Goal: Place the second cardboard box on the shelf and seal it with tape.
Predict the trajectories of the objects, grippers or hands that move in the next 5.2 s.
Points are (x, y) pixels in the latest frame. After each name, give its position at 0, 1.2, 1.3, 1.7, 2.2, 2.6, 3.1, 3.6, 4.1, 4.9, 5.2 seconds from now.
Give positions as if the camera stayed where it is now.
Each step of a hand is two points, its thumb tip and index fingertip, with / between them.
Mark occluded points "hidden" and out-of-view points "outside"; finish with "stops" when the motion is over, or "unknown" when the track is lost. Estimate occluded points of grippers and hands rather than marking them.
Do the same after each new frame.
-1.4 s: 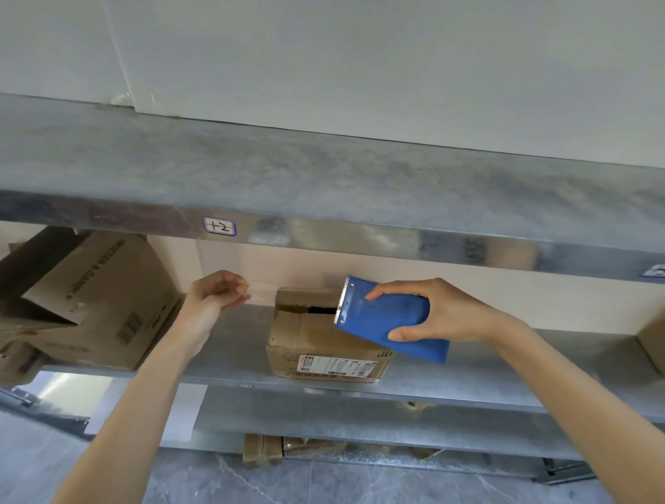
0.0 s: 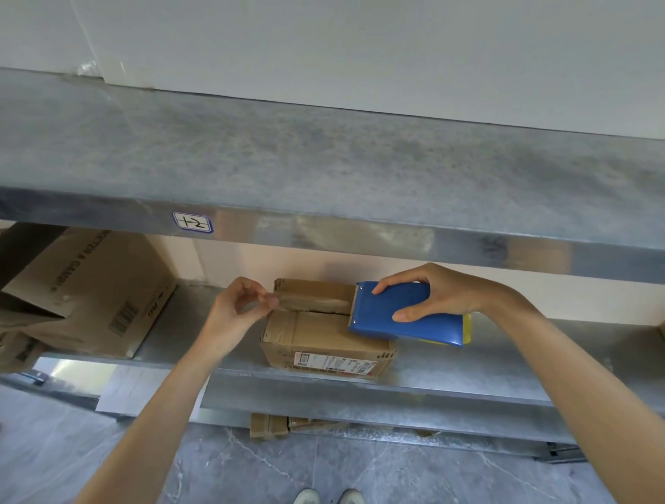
blue tape dispenser: (407, 314) (406, 313) (406, 314) (407, 314) (404, 312) (403, 308) (399, 314) (441, 326) (474, 332) (447, 337) (440, 337)
left hand: (273, 304)/(263, 298) (266, 304)/(269, 306) (266, 305)/(271, 300) (270, 308)/(273, 304) (318, 345)/(309, 273) (316, 348)/(309, 279) (303, 360)/(304, 285) stops
right hand: (390, 316)/(374, 293) (386, 317)/(370, 293) (387, 316)/(371, 293) (389, 317)/(374, 292) (385, 316)/(367, 292) (390, 313)/(371, 281) (389, 321)/(369, 290) (433, 331)/(406, 300) (468, 340)/(439, 309) (427, 343)/(407, 316) (413, 344)/(395, 316)

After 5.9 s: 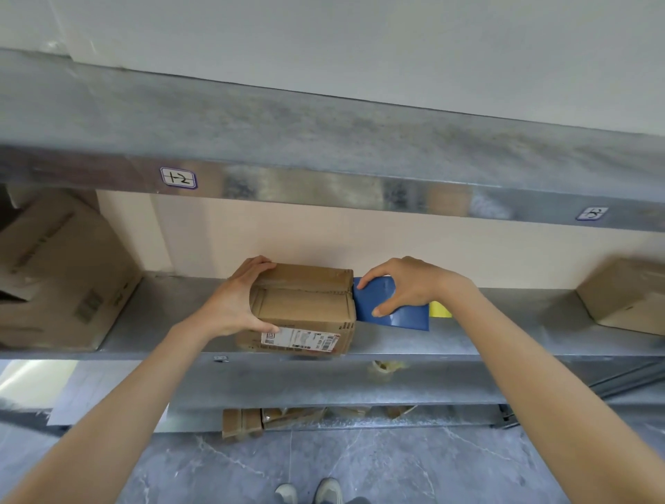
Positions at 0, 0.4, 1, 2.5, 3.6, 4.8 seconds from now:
left hand: (280, 332)/(277, 263) (284, 330)/(277, 263) (284, 329)/(275, 262) (280, 302)/(283, 268) (284, 282)/(265, 253) (264, 282)/(255, 259)
right hand: (371, 311)/(357, 288) (368, 312)/(363, 282) (362, 308)/(371, 282) (305, 297)/(291, 275) (315, 274)/(327, 250) (318, 280)/(334, 251)

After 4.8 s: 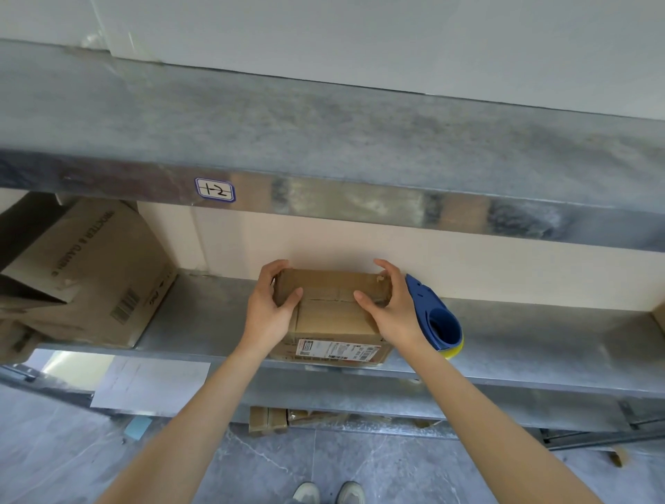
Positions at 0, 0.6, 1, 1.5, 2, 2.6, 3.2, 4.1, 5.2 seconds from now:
small cardboard box with white label: (332, 316) (333, 315) (333, 315) (333, 312) (332, 316) (327, 321) (325, 325) (362, 342) (362, 342)
left hand: (298, 291)/(289, 266) (291, 290)/(286, 268) (313, 285)/(298, 261) (326, 283)/(296, 266) (323, 297)/(301, 261) (311, 304)/(285, 272) (305, 319)/(274, 282) (331, 327)/(287, 306) (323, 335)/(281, 305)
right hand: (355, 291)/(373, 260) (375, 287)/(380, 262) (348, 289)/(371, 261) (337, 284)/(362, 261) (338, 300)/(361, 258) (366, 279)/(363, 275) (369, 280)/(367, 273) (356, 311)/(351, 290) (413, 336)/(412, 298)

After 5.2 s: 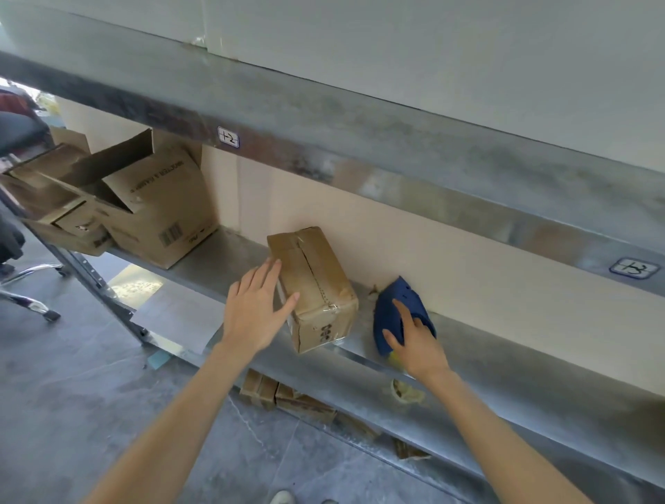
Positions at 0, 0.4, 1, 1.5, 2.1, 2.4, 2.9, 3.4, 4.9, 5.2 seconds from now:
blue tape dispenser: (402, 318) (403, 320) (403, 316) (404, 318) (405, 320) (413, 323) (390, 302) (357, 339) (355, 354) (354, 354)
left hand: (297, 290)/(276, 262) (286, 291)/(268, 270) (284, 290)/(268, 272) (284, 292)/(271, 274) (308, 306)/(290, 279) (317, 316)/(294, 284) (304, 296)/(297, 270) (301, 310)/(321, 295) (307, 335)/(331, 324) (300, 332)/(320, 326)
right hand: (385, 329)/(396, 297) (388, 338)/(394, 296) (388, 334)/(394, 285) (398, 330)/(393, 295) (398, 334)/(391, 302) (398, 321)/(400, 302) (377, 307)/(373, 277) (352, 354)/(335, 324) (353, 370)/(332, 339) (350, 370)/(331, 342)

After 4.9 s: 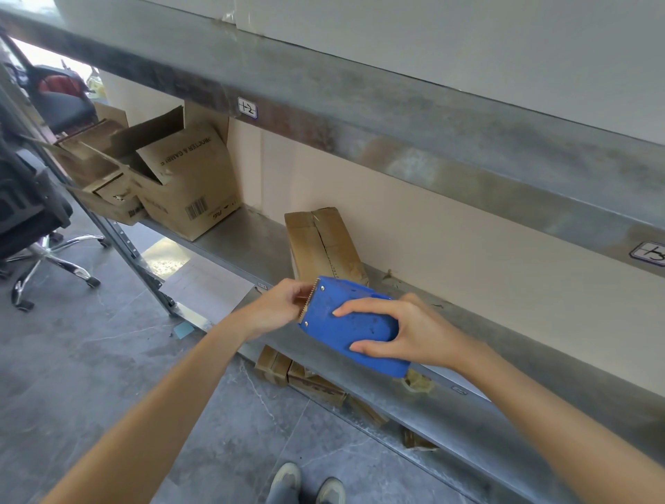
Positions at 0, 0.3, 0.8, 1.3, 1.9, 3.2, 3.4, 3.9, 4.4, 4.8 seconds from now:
small cardboard box with white label: (325, 253) (325, 253) (325, 253) (325, 253) (325, 253) (325, 253) (325, 253) (325, 253) (310, 256) (309, 255)
blue tape dispenser: (355, 324) (355, 326) (365, 322) (369, 318) (401, 326) (388, 326) (386, 325) (384, 322) stops
left hand: (315, 308)/(338, 299) (308, 305)/(328, 300) (311, 295)/(319, 286) (318, 291)/(320, 288) (295, 285)/(293, 287) (292, 288)/(291, 287) (295, 289)/(293, 286) (297, 285)/(309, 271) (301, 285)/(307, 278) (301, 294)/(307, 278)
right hand: (353, 341)/(336, 310) (352, 342)/(335, 313) (359, 338)/(341, 306) (364, 332)/(345, 311) (389, 335)/(372, 309) (380, 351)/(362, 308) (378, 346)/(362, 308) (374, 341)/(361, 308) (373, 341)/(360, 307) (375, 335)/(360, 306)

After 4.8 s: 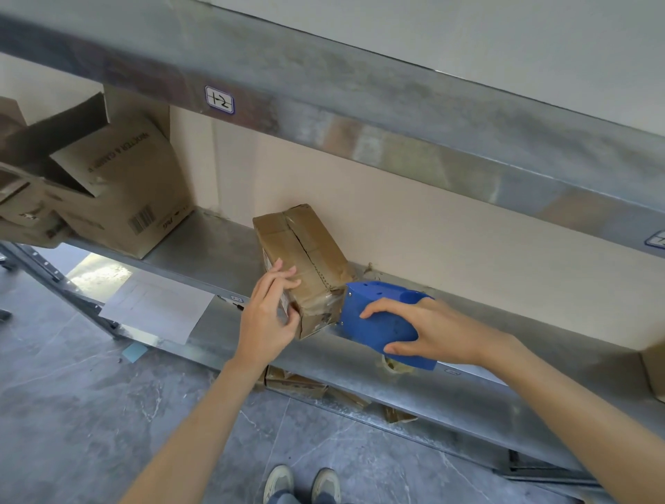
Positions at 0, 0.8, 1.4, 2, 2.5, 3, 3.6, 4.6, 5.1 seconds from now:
small cardboard box with white label: (303, 268) (285, 261) (281, 259) (286, 259) (285, 260) (283, 262) (282, 262) (287, 263) (290, 266)
blue tape dispenser: (389, 324) (345, 320) (342, 304) (395, 300) (396, 308) (365, 307) (366, 293) (382, 288) (390, 286)
left hand: (290, 306)/(296, 288) (269, 310)/(267, 274) (270, 306)/(256, 255) (268, 308)/(256, 256) (271, 307)/(258, 256) (269, 308)/(255, 257) (271, 308)/(255, 257) (278, 310)/(259, 260) (277, 311)/(261, 262)
right hand: (384, 342)/(365, 314) (341, 343)/(316, 311) (342, 325)/(316, 299) (394, 320)/(371, 294) (391, 325)/(370, 297) (348, 321)/(334, 290) (339, 300)/(337, 272) (369, 294)/(383, 252) (300, 307)/(303, 257)

